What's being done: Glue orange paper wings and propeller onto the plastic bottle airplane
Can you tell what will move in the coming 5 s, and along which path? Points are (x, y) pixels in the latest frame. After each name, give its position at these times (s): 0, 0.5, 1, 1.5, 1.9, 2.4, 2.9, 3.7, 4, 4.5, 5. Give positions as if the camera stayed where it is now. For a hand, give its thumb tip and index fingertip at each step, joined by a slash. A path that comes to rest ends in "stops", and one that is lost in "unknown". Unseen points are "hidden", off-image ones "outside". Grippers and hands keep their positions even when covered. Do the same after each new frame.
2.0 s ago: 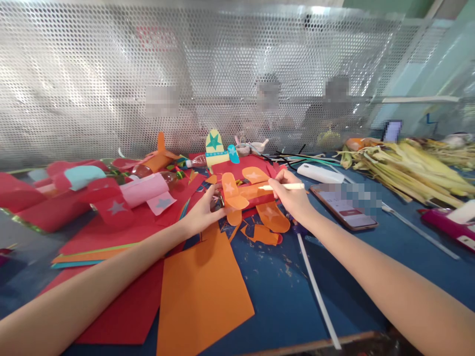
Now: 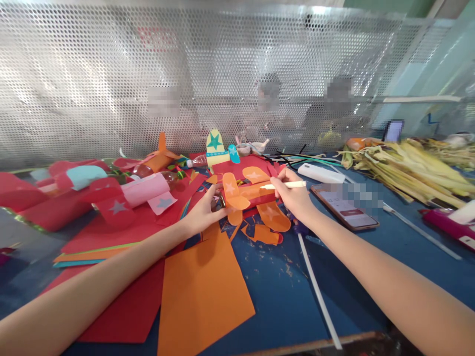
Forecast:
cream marker pen: (284, 185) (295, 178) (292, 180) (289, 182) (289, 182) (288, 183) (290, 182) (292, 180) (279, 188) (268, 197) (267, 197)
right hand: (271, 179)/(280, 186) (286, 170)/(293, 179) (284, 171)/(290, 182) (279, 174)/(285, 184) (280, 176)/(286, 185) (279, 177)/(285, 186) (282, 176)/(290, 185) (282, 172)/(289, 182) (266, 183)/(273, 187) (254, 194)/(262, 196) (253, 194)/(262, 196)

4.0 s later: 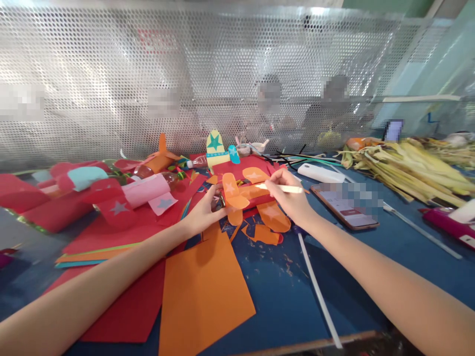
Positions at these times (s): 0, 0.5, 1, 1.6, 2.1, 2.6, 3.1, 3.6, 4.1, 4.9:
cream marker pen: (279, 188) (268, 197) stops
right hand: (266, 183)/(273, 187) (255, 194)/(263, 196) (253, 194)/(262, 196) (253, 195)/(262, 197) (253, 195)/(262, 197) (252, 195)/(260, 197) (253, 196)/(261, 198) (253, 195)/(262, 198) (252, 196)/(261, 201) (251, 196)/(259, 200)

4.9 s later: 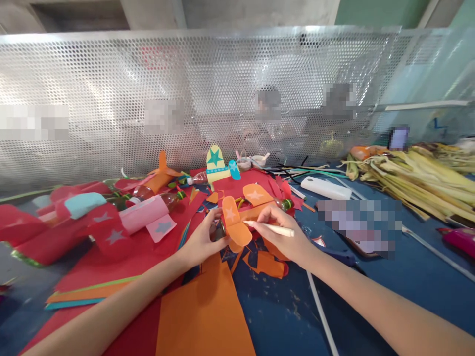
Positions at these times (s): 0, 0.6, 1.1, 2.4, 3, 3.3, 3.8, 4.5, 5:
cream marker pen: (269, 227) (271, 226) (273, 225) (275, 225) stops
right hand: (253, 224)/(262, 228) (255, 224)/(266, 226) (256, 222)/(268, 225) (258, 221)/(271, 225) (260, 220)/(272, 224) stops

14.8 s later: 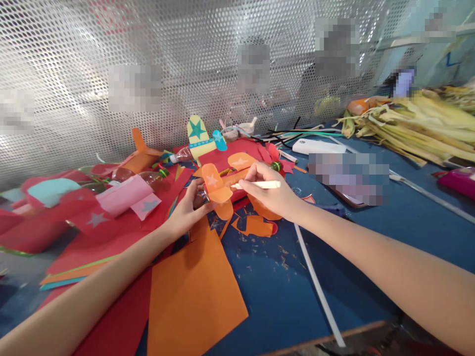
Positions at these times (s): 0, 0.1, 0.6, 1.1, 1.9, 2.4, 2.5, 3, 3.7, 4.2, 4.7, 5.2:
cream marker pen: (255, 185) (255, 186) (257, 184) (258, 184) (267, 174) (263, 176) stops
right hand: (238, 184)/(252, 186) (238, 184)/(252, 186) (239, 184)/(253, 186) (240, 183)/(254, 185) (250, 170)/(258, 174) (247, 172)/(259, 178) stops

